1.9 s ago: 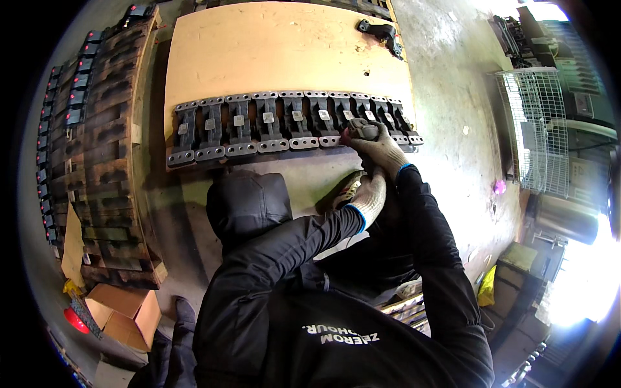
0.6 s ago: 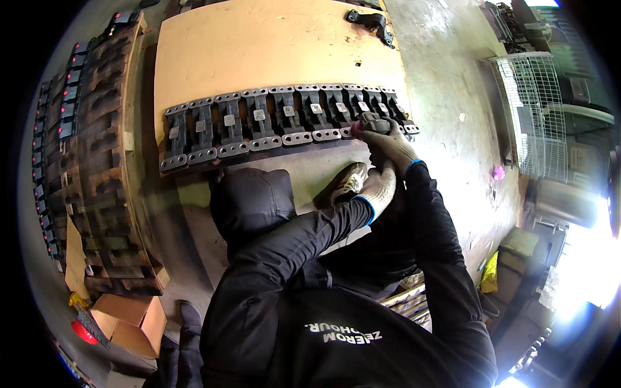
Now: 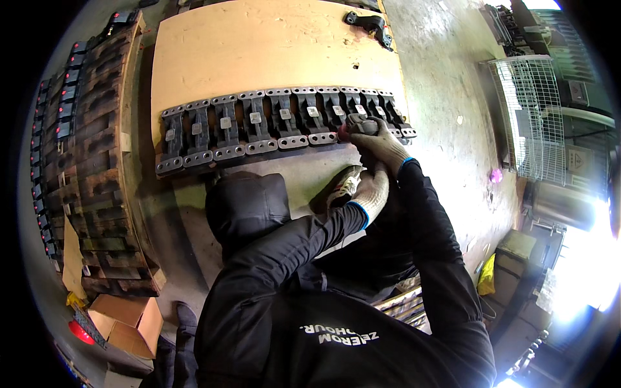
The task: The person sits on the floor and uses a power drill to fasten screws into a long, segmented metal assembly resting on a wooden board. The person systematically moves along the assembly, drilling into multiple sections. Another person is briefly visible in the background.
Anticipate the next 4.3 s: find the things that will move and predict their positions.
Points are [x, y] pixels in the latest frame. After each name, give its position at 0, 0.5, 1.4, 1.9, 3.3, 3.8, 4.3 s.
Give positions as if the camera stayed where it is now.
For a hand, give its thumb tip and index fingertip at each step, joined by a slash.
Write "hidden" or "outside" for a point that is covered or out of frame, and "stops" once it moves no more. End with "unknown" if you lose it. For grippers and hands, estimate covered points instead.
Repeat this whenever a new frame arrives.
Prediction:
right hand: [347, 137]/[371, 124] [346, 135]/[371, 123] [355, 135]/[381, 121] [348, 137]/[371, 123] [357, 135]/[383, 120] [361, 137]/[384, 123] [363, 137]/[387, 122]

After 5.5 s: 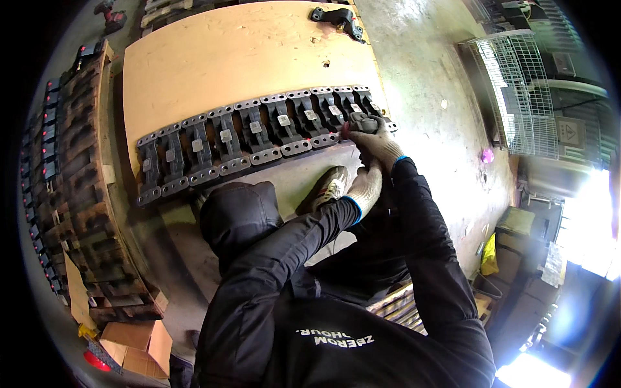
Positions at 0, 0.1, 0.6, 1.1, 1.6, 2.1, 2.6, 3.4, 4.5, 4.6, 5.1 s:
dark corded angle grinder: [370, 145] [366, 145] [367, 144] [378, 144] [376, 150] [379, 151] [376, 148] [377, 151] [388, 151] stops
left hand: [377, 159]/[360, 168] [378, 160]/[360, 168] [380, 165]/[375, 171] [380, 180]/[383, 180] [384, 185]/[385, 180] [379, 181]/[382, 181] [383, 178]/[387, 175] [381, 185]/[382, 182] [385, 182]/[385, 178] [390, 184]/[391, 183] [391, 182]/[395, 178]
right hand: [346, 136]/[372, 121] [345, 137]/[371, 121] [350, 134]/[372, 121] [354, 130]/[376, 116] [357, 133]/[377, 121] [357, 133]/[382, 120] [358, 129]/[376, 119] [349, 134]/[367, 119] [368, 130]/[387, 121] [363, 133]/[382, 120] [365, 132]/[383, 118]

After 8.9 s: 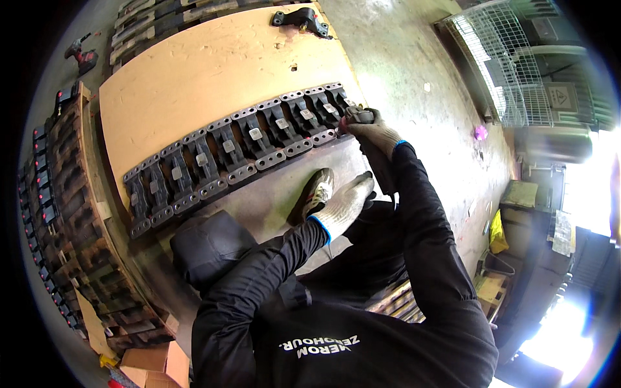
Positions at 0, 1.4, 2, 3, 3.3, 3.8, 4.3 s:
dark corded angle grinder: [373, 147] [387, 145] [387, 146] [391, 142] stops
right hand: [346, 129]/[367, 114] [368, 120]/[386, 111] [365, 123]/[383, 115] [372, 119]/[390, 110] [371, 117]/[387, 111] [373, 118]/[384, 114] [368, 115]/[385, 108]

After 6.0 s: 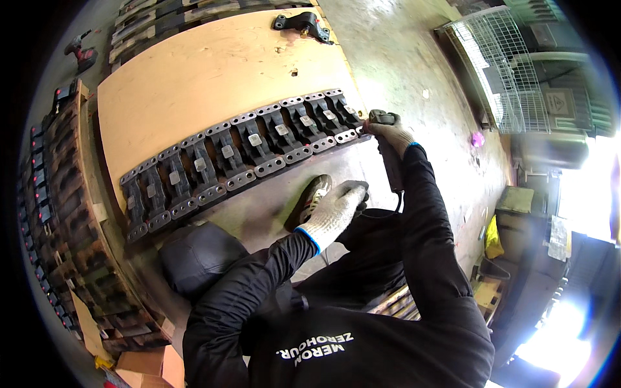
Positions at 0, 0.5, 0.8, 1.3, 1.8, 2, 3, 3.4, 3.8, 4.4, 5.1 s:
dark corded angle grinder: [388, 149] [380, 153] [370, 159] [353, 160] [329, 163] [326, 153] [318, 143] [313, 144] [296, 147] [293, 149] [269, 154]
left hand: [360, 189]/[367, 189] [362, 187]/[368, 188] [361, 189]/[364, 191] [360, 185]/[365, 192] [344, 190]/[348, 193] [338, 180]/[343, 177] [334, 168]/[334, 163] [337, 175]/[321, 169] [321, 181]/[302, 175] [320, 182]/[303, 177] [304, 187]/[287, 184]
right hand: [366, 127]/[385, 117] [357, 130]/[372, 119] [346, 139]/[360, 123] [327, 146]/[344, 127] [303, 156]/[319, 131] [296, 141]/[320, 118] [290, 131]/[316, 107] [284, 134]/[308, 109] [265, 145]/[287, 116] [263, 145]/[287, 116] [239, 155]/[258, 120]

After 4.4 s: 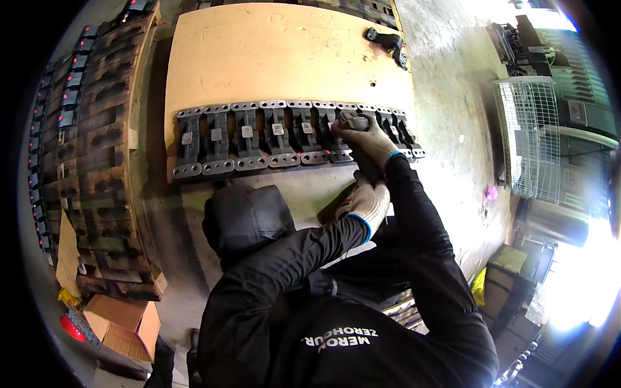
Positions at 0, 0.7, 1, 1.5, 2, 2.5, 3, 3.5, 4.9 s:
dark corded angle grinder: [362, 148] [344, 145] [342, 145] [341, 146] [322, 142] [313, 141] [385, 120] [507, 220] hidden
left hand: [378, 183]/[359, 175] [370, 182]/[348, 176] [363, 180]/[350, 177] [367, 182]/[347, 181] [358, 173]/[334, 173] [354, 174]/[334, 171] [391, 184]/[385, 164] [362, 118]/[368, 113] [151, 151]/[151, 150]
right hand: [341, 135]/[362, 119] [319, 135]/[338, 112] [317, 132]/[336, 114] [314, 134]/[343, 118] [295, 138]/[312, 108] [287, 140]/[300, 108] [368, 120]/[384, 77] [505, 200]/[539, 209] [361, 206]/[375, 195]

